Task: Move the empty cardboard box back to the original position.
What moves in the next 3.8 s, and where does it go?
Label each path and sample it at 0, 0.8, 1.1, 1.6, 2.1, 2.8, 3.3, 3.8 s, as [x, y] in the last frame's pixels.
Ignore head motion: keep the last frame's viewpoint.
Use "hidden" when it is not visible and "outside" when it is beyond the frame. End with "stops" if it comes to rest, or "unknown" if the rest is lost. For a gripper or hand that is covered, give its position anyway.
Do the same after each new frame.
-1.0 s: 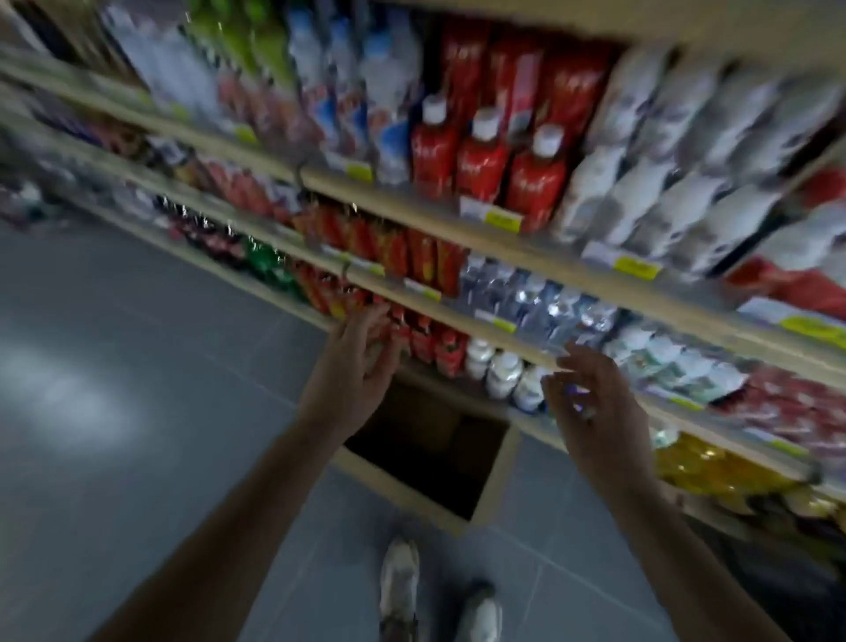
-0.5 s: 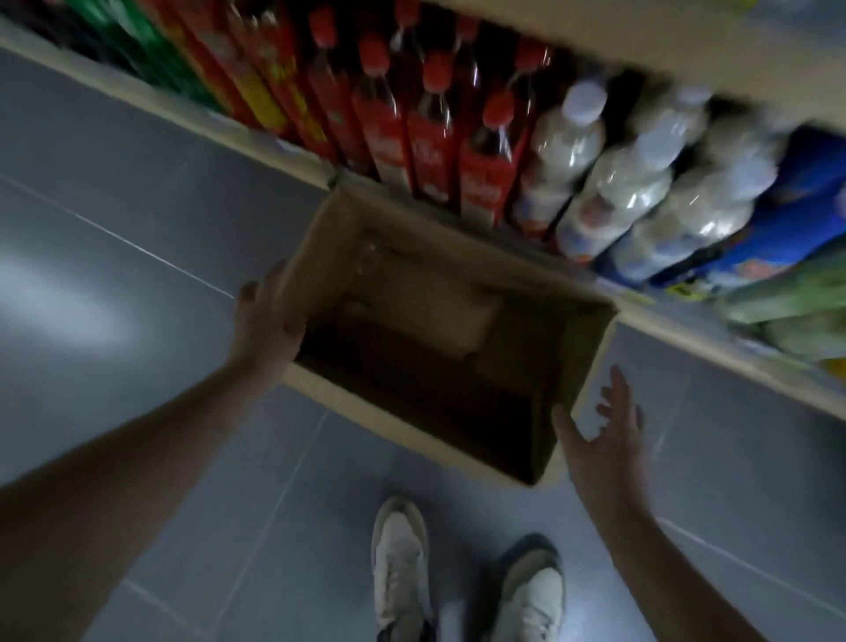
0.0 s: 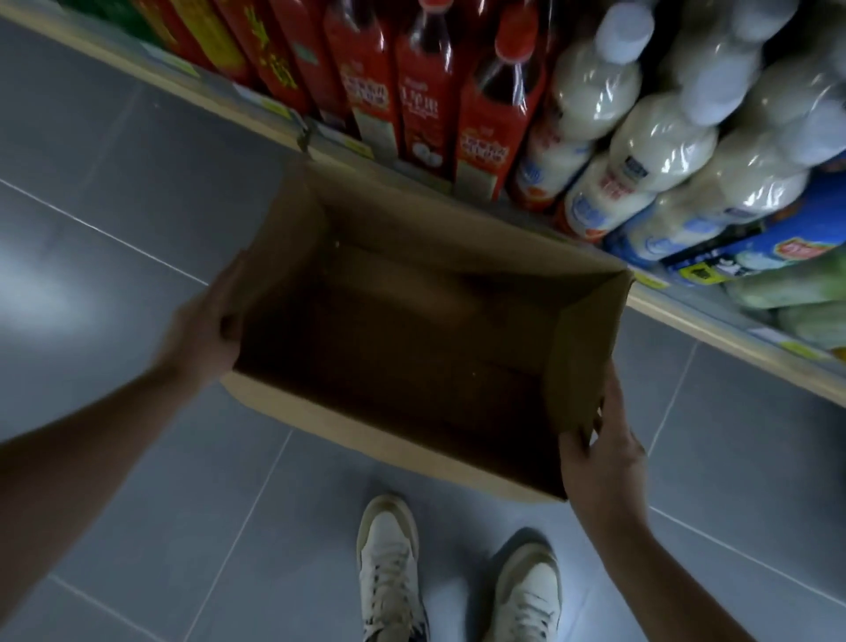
empty brown cardboard box: [423, 338] hidden hidden hidden hidden hidden hidden outside

